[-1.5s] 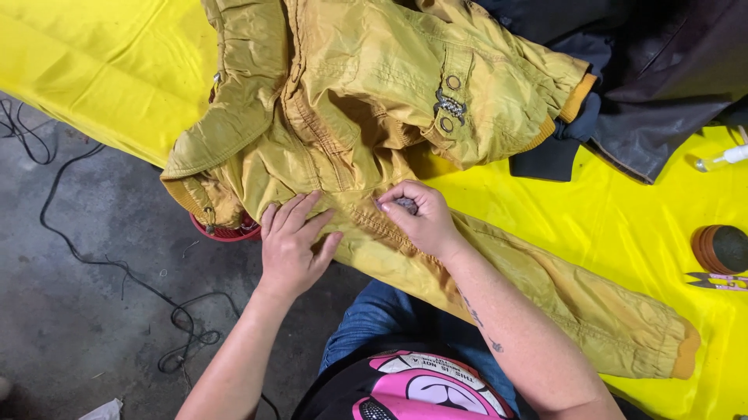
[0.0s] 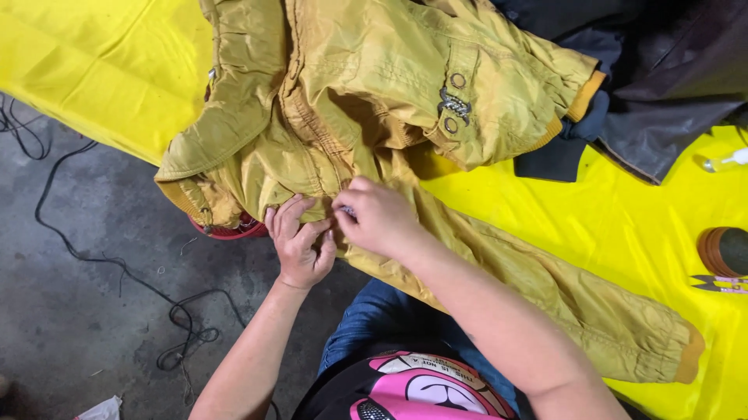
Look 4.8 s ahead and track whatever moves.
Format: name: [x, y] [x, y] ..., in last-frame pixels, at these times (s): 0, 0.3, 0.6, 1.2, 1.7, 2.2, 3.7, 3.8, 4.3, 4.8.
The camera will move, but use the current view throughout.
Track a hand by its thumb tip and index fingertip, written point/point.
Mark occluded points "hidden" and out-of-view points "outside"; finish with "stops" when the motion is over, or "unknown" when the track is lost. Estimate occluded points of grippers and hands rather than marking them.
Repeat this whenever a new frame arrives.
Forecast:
small gray-purple cloth wad: [347, 211] [369, 224] [336, 201] [335, 204] [360, 219] [361, 222] [334, 211] [335, 212] [335, 214] [360, 232]
right hand: [338, 214]/[338, 212] [355, 229]/[360, 230] [328, 203]/[329, 200] [327, 212]/[328, 201] [348, 227]/[347, 219] [348, 223]/[354, 224] [331, 217]/[328, 210] [328, 217]/[331, 212] [328, 217]/[330, 213] [347, 230]/[355, 234]

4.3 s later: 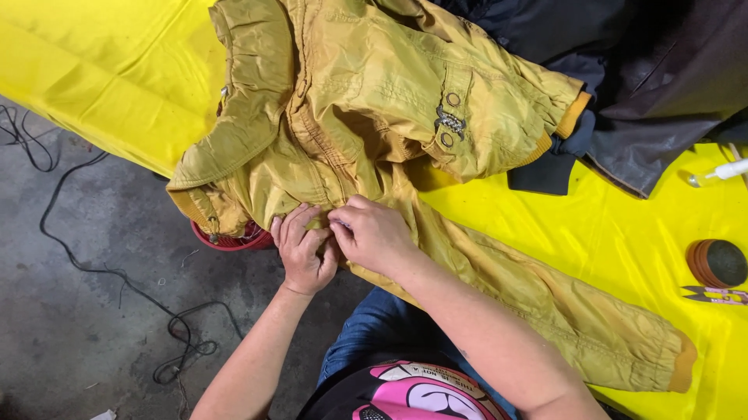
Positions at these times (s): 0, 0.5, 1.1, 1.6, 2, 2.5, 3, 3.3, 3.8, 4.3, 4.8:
small gray-purple cloth wad: [339, 224] [362, 241] [367, 233] [379, 238] [361, 228] [355, 218] [352, 222] [342, 220] [330, 215] [332, 213] [343, 226]
right hand: [332, 226]/[334, 223] [350, 239]/[357, 243] [353, 238]/[359, 240] [364, 241]/[367, 238] [350, 233]/[352, 229] [339, 223]/[335, 218] [346, 234]/[342, 227] [339, 226]/[334, 218] [327, 223]/[323, 208] [326, 221]/[322, 211] [334, 235]/[338, 234]

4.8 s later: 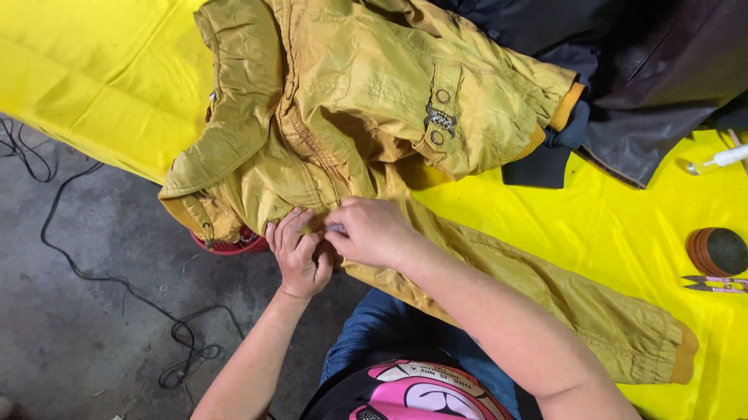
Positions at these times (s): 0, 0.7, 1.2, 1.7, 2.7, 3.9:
small gray-purple cloth wad: [337, 229] [325, 218] [343, 216] [345, 229] [356, 236] [381, 249]
left hand: [325, 244]/[323, 240] [327, 245]/[323, 240] [328, 243]/[325, 237] [327, 243]/[327, 235] [327, 243]/[327, 235] [369, 264]/[365, 254]
right hand: [328, 238]/[331, 236] [320, 224]/[317, 215] [332, 220]/[330, 225] [333, 229]/[338, 231] [344, 235]/[342, 233] [367, 249]/[372, 247]

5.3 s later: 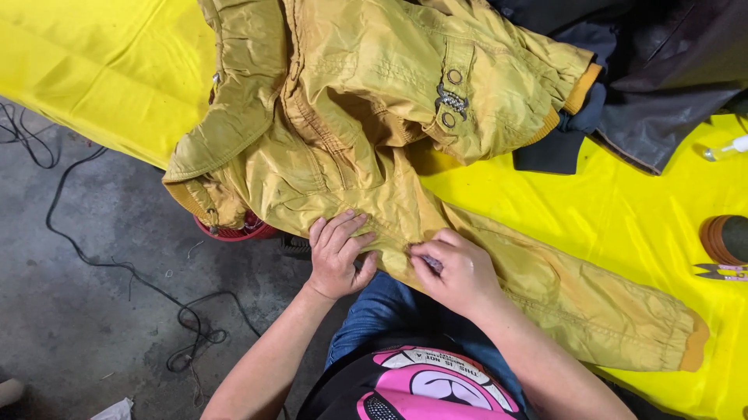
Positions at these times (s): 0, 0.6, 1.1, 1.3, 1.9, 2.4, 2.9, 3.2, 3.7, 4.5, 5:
small gray-purple cloth wad: [430, 262] [444, 262] [409, 249] [434, 262] [428, 256] [412, 249] [397, 238] [445, 263] [438, 260] [469, 267] [476, 280]
left hand: [378, 253]/[374, 237] [378, 250]/[374, 240] [376, 232]/[375, 233] [375, 233]/[376, 233] [373, 243]/[377, 232] [373, 243]/[377, 231] [373, 244]/[376, 232] [373, 244]/[378, 231] [372, 245]/[377, 232] [373, 244]/[377, 231] [428, 275]/[433, 258]
right hand: [412, 258]/[411, 253] [426, 256]/[428, 254] [397, 245]/[401, 244] [417, 257]/[418, 255] [416, 253]/[412, 247] [398, 246]/[400, 244] [390, 242]/[387, 232] [431, 263]/[430, 259] [421, 256]/[423, 255] [450, 263]/[451, 265] [460, 272]/[460, 270]

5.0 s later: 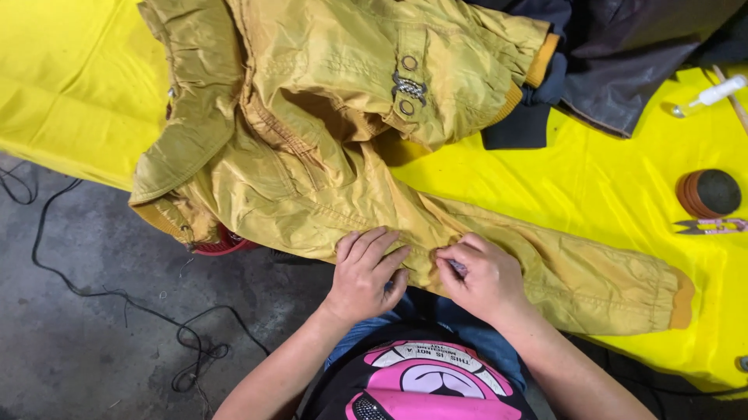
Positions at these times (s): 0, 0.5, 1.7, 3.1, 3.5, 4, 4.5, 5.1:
mustard yellow jacket: [327, 117] [327, 116] [342, 121] [357, 126] [353, 123] [341, 126] stops
small gray-purple cloth wad: [456, 266] [460, 256] [542, 290] [651, 198] stops
left hand: [408, 267]/[411, 249] [407, 274]/[411, 252] [457, 295]/[466, 276] [520, 311]/[514, 284] [654, 247]/[647, 217] [582, 221]/[607, 186] [579, 222]/[597, 192] [586, 214]/[594, 192]
right hand: [440, 260]/[440, 257] [446, 251]/[444, 245] [537, 284]/[534, 281] [636, 265]/[641, 256] [660, 239]/[671, 230] [595, 205]/[599, 198] [712, 232]/[718, 224] [718, 234]/[721, 216]

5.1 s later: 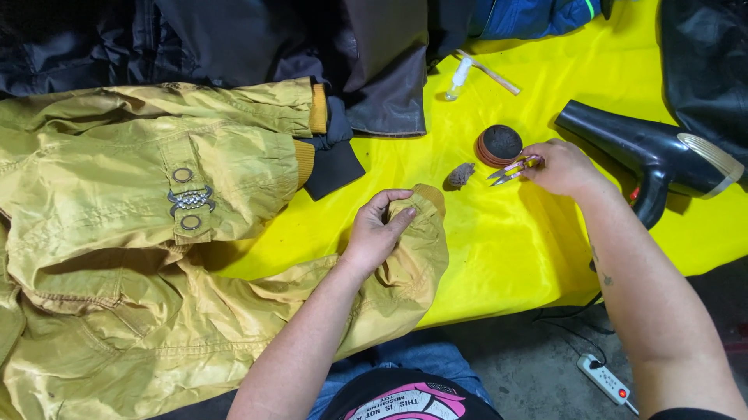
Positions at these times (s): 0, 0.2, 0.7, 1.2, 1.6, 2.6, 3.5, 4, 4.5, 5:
pink thread snips: [514, 169] [520, 172] [412, 190] [366, 190] [370, 191] [386, 200] [425, 210] stops
small white glue bottle: [460, 73] [460, 73] [460, 73] [460, 73] [460, 73] [460, 73] [460, 73] [463, 68] [518, 217] [467, 294]
left hand: [414, 215]/[411, 194] [414, 215]/[411, 193] [360, 183]/[346, 159] [349, 185]/[342, 158] [353, 187]/[344, 159] [362, 195]/[355, 173] [374, 207]/[369, 183] [405, 247]/[416, 221] [461, 239]/[470, 209] [476, 283]/[475, 273]
right hand: [525, 173]/[520, 157] [530, 172]/[524, 169] [408, 200]/[394, 175] [359, 197]/[368, 204] [364, 195]/[375, 211] [367, 190]/[364, 186] [436, 152]/[452, 147] [450, 71]/[454, 59] [523, 213]/[494, 192] [475, 283]/[448, 267]

